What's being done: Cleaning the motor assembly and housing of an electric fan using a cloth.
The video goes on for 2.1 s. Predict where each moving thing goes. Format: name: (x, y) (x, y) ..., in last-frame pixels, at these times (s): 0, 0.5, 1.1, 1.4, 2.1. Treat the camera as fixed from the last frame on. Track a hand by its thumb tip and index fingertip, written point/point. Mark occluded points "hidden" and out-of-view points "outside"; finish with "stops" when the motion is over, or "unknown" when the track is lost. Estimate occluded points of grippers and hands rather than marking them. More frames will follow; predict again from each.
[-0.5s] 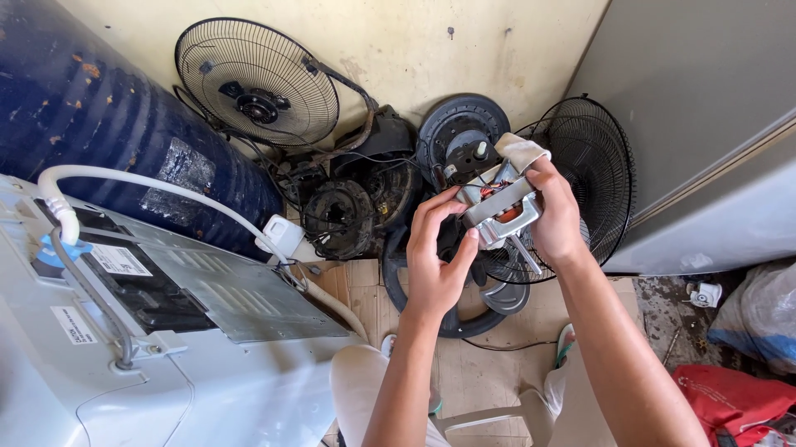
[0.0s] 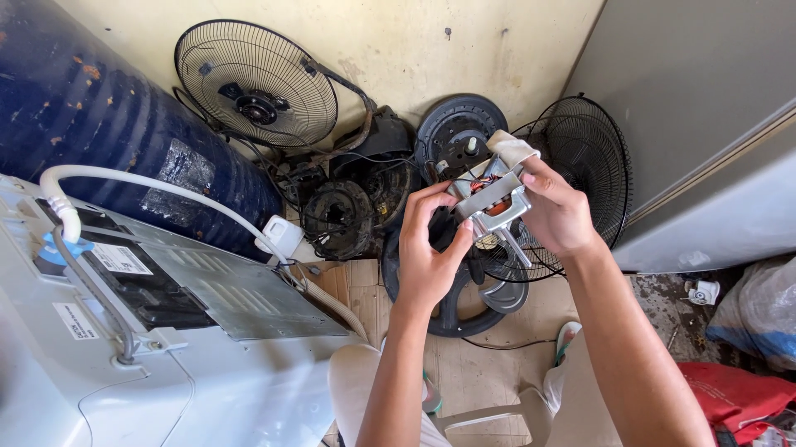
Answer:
off-white cleaning cloth: (511, 149) (516, 155) (539, 151) (456, 139) (487, 97)
metal fan motor with copper windings: (490, 199) (494, 205) (504, 207) (498, 203) (499, 188)
left hand: (470, 221)/(460, 202) (512, 238)/(464, 210) (513, 239)/(471, 210) (502, 234)/(473, 197) (496, 231)/(468, 190)
right hand: (526, 186)/(496, 148) (534, 193)/(507, 162) (523, 168)/(528, 186) (463, 150)/(471, 164) (497, 70)/(480, 84)

